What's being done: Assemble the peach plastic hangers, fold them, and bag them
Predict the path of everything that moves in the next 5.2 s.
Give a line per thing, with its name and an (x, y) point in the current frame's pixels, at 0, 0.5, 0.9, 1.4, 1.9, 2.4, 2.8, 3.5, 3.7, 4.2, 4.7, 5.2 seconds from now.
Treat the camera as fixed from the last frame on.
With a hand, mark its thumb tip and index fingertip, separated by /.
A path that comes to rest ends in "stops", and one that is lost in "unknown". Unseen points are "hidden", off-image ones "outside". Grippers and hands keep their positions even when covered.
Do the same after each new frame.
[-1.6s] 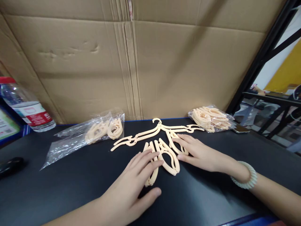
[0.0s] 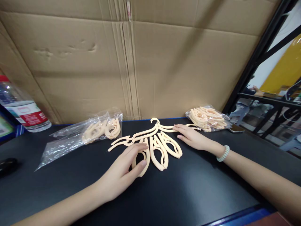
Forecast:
peach folding hanger: (157, 127) (159, 128) (161, 125) (173, 111) (167, 124) (161, 129) (157, 131) (152, 130) (152, 129) (151, 130) (151, 129) (151, 134)
left hand: (145, 159)/(149, 148) (143, 156)/(147, 149) (141, 155)/(146, 148) (136, 148)/(138, 141) (128, 142)/(131, 138) (133, 146)/(130, 132) (138, 153)/(134, 132) (134, 147)/(136, 138) (134, 148)/(136, 139) (134, 148)/(136, 139) (133, 147)/(136, 139) (134, 145)/(133, 140)
right hand: (178, 136)/(172, 129) (177, 134)/(175, 135) (179, 131)/(179, 132) (189, 123)/(186, 122) (185, 129)/(185, 129) (180, 134)/(181, 133) (179, 136)/(178, 135) (182, 134)/(181, 132) (184, 132)/(184, 130) (183, 131)/(182, 130) (182, 134)/(183, 129) (183, 133)/(178, 127)

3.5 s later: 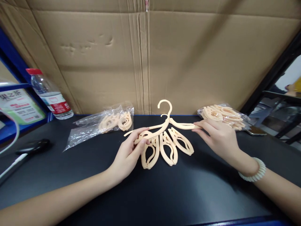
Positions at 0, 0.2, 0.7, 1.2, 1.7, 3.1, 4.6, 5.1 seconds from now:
peach folding hanger: (168, 122) (169, 121) (168, 121) (167, 121) (168, 125) (167, 153) (173, 163) (201, 136)
left hand: (147, 138)/(148, 130) (147, 139)/(149, 131) (147, 138)/(149, 130) (146, 138)/(148, 130) (147, 136)/(146, 132) (161, 148)/(158, 141) (168, 155)/(163, 151) (162, 158)/(166, 152)
right hand: (195, 129)/(194, 127) (197, 127)/(197, 126) (197, 126)/(196, 126) (195, 129)/(196, 125) (197, 128)/(192, 123) (183, 161)/(169, 142) (193, 185)/(169, 153) (194, 131)/(194, 136)

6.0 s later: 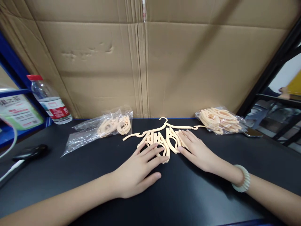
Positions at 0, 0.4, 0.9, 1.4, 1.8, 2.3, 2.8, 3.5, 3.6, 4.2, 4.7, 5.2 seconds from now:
peach folding hanger: (166, 124) (166, 124) (166, 124) (166, 123) (167, 118) (182, 103) (189, 129) (181, 134) (178, 135) (165, 126) (164, 125) (170, 128)
left hand: (158, 173)/(171, 160) (157, 169)/(167, 159) (156, 170)/(167, 161) (156, 170)/(167, 162) (156, 171)/(167, 163) (153, 153)/(157, 142) (148, 142)/(140, 127) (155, 158)/(162, 141) (155, 162)/(165, 151) (150, 147)/(154, 143) (151, 146)/(154, 142) (147, 142)/(143, 137)
right hand: (178, 148)/(177, 133) (177, 131)/(174, 126) (169, 123)/(168, 122) (168, 124)/(169, 126) (168, 119)/(170, 121) (184, 108)/(186, 109) (187, 138)/(189, 138) (185, 142)/(185, 140) (183, 146)/(181, 143) (198, 130)/(194, 128) (191, 132)/(192, 124) (195, 131)/(193, 130)

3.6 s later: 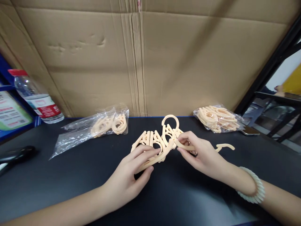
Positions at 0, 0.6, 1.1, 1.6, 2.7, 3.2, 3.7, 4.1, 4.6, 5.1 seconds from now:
peach folding hanger: (174, 139) (159, 128) (158, 127) (165, 131) (169, 157) (160, 161) (163, 162) (161, 160) (162, 167) (183, 131)
left hand: (150, 165)/(162, 153) (145, 150)/(150, 144) (146, 148)/(150, 143) (142, 144)/(137, 138) (148, 150)/(141, 135) (150, 152)/(147, 145) (153, 159)/(155, 147) (154, 155)/(152, 148) (155, 159)/(155, 150) (151, 155)/(154, 150)
right hand: (181, 147)/(178, 144) (196, 130)/(192, 128) (189, 133)/(190, 123) (193, 131)/(190, 129) (189, 128)/(191, 128) (175, 172)/(164, 168) (175, 190)/(156, 162) (176, 192)/(158, 164) (175, 196)/(156, 177) (186, 135)/(184, 139)

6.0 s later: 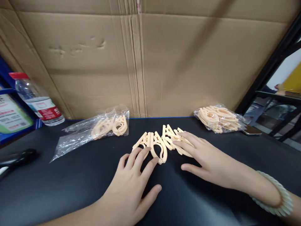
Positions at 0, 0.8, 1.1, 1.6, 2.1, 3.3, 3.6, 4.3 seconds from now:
peach folding hanger: (185, 144) (176, 125) stops
peach folding hanger: (184, 141) (183, 139) (174, 134) stops
peach folding hanger: (142, 144) (146, 131) (148, 124) stops
peach folding hanger: (159, 148) (161, 124) stops
clear plastic bag: (78, 139) (78, 139) (78, 139) (79, 138) (146, 141) (165, 166) (167, 169) (167, 169)
left hand: (155, 183)/(160, 162) (148, 153)/(149, 151) (150, 157)/(152, 143) (138, 144)/(139, 137) (151, 181)/(170, 166) (154, 196)/(175, 177) (157, 201)/(178, 179) (156, 203)/(175, 171)
right hand: (183, 165)/(172, 142) (184, 138)/(185, 143) (181, 147)/(175, 140) (181, 154)/(174, 148) (183, 152)/(177, 148) (188, 133)/(179, 123) (188, 136)/(178, 129) (187, 137)/(180, 123)

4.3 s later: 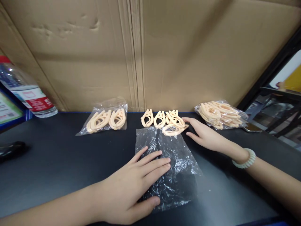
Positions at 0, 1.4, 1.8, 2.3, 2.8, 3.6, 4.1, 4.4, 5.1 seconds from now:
peach folding hanger: (174, 129) (178, 131) (187, 118) (210, 134) (193, 159) (171, 145) (167, 142) (167, 141) (165, 140)
clear plastic bag: (166, 166) (170, 167) (170, 165) (159, 166) (157, 167) (157, 168) (157, 169) (157, 169) (154, 169)
left hand: (154, 201)/(175, 168) (153, 202)/(177, 176) (153, 201)/(175, 173) (155, 188)/(170, 183) (153, 183)/(169, 167) (151, 184)/(174, 162) (152, 187)/(177, 167) (152, 187)/(178, 167) (153, 187)/(175, 169)
right hand: (187, 133)/(181, 118) (192, 123)/(188, 122) (207, 112)/(204, 109) (250, 121)/(250, 113) (217, 150)/(216, 145) (183, 169)/(186, 174) (178, 162)/(175, 161) (175, 162)/(166, 153) (174, 162)/(172, 161)

